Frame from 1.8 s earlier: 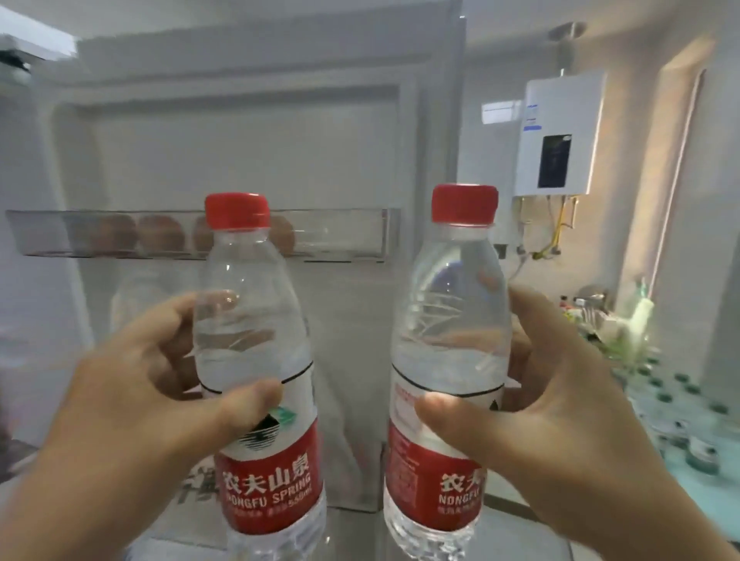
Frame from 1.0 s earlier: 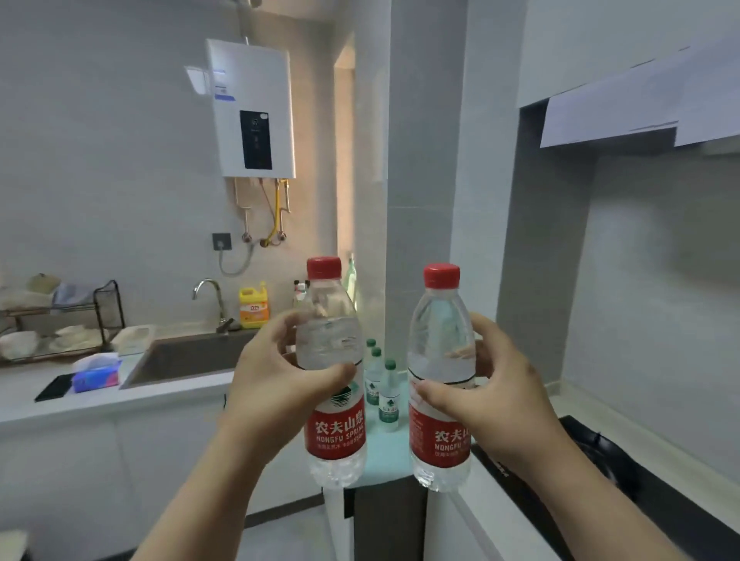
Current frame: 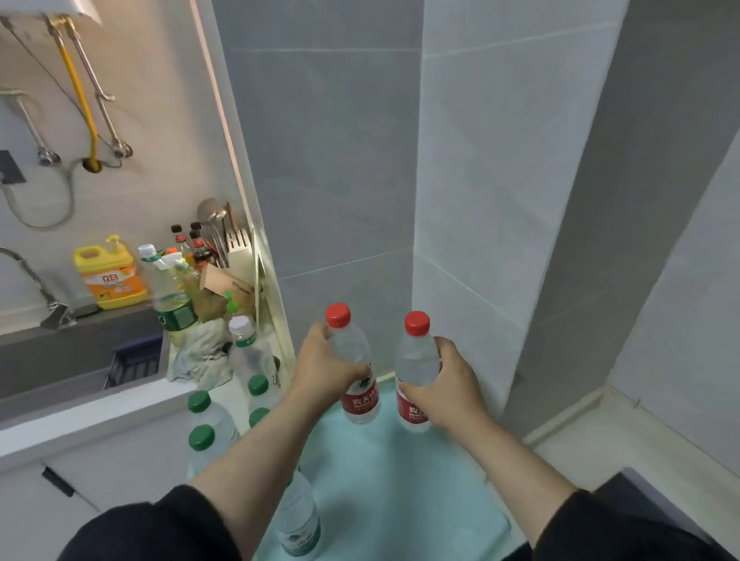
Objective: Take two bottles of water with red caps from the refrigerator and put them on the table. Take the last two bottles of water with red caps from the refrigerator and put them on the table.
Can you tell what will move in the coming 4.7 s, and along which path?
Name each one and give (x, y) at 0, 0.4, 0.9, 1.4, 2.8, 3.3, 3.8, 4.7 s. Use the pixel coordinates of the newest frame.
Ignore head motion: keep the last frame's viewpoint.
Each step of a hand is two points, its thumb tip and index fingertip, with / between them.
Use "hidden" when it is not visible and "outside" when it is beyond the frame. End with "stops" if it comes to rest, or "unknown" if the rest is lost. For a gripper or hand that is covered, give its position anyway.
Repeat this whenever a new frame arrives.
red-capped water bottle: (350, 364) (350, 380) stops
red-capped water bottle: (416, 370) (393, 372) stops
left hand: (369, 369)/(341, 332) (364, 378)/(345, 365) (369, 385)/(344, 365) (277, 280)/(226, 207) unknown
right hand: (400, 378)/(421, 351) (385, 376)/(396, 365) (381, 384)/(392, 367) (343, 272)/(347, 237) unknown

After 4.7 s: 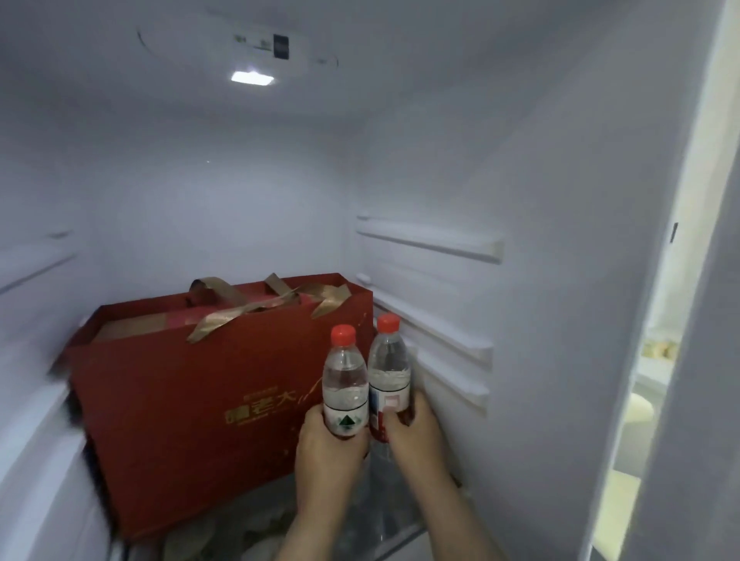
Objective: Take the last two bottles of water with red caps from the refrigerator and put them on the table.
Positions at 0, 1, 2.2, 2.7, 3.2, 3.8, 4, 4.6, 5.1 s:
red-capped water bottle: (345, 391) (260, 468) hidden hidden hidden hidden hidden hidden hidden
red-capped water bottle: (390, 378) (409, 444) hidden hidden hidden hidden hidden hidden hidden
left hand: (370, 426)/(344, 419) (299, 532)/(246, 475) unknown
right hand: (377, 402)/(387, 404) (369, 518)/(400, 461) unknown

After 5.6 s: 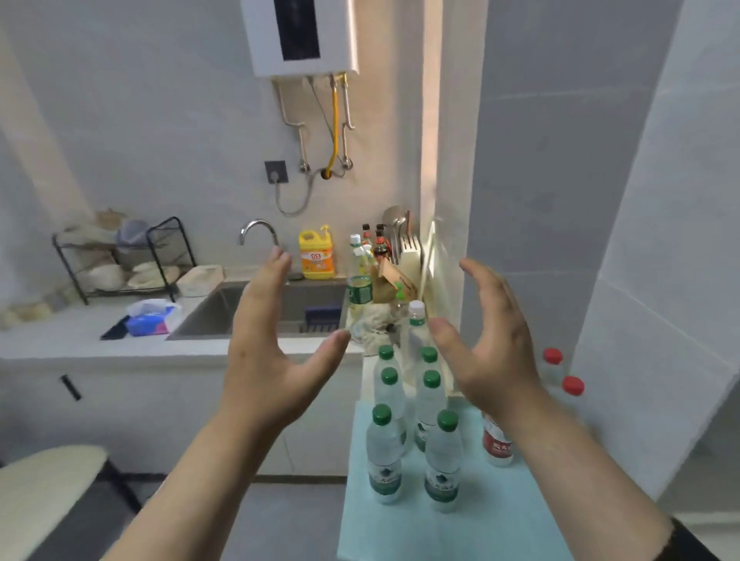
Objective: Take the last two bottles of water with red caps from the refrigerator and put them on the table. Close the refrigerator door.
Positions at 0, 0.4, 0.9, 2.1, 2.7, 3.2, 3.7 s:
right hand: (436, 314)/(457, 260) outside unknown

